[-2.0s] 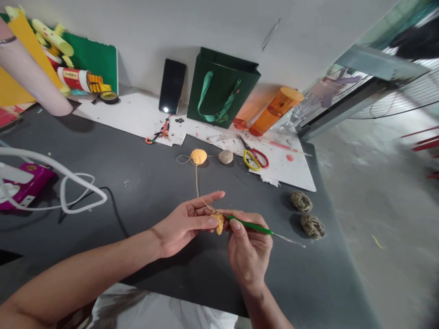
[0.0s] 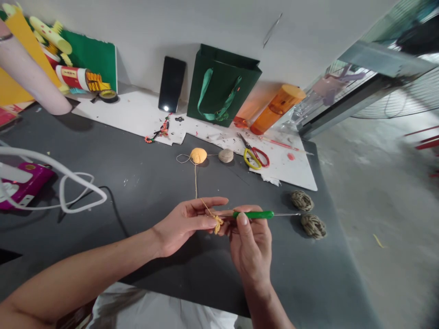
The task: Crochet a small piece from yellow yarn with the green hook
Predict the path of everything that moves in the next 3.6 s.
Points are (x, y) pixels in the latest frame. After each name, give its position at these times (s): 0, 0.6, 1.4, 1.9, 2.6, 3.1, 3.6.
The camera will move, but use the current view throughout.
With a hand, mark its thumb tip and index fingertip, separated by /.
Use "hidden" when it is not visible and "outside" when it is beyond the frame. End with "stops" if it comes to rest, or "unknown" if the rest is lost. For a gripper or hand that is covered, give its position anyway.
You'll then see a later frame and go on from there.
green-handled crochet hook: (256, 215) (253, 213) (254, 213) (253, 213) (250, 210) (242, 209) (241, 208)
right hand: (240, 212)/(235, 212) (237, 210)/(231, 211) (238, 209)/(233, 210) (238, 210)/(233, 211) (234, 207)/(228, 209) (227, 207)/(222, 210) (227, 206)/(222, 210)

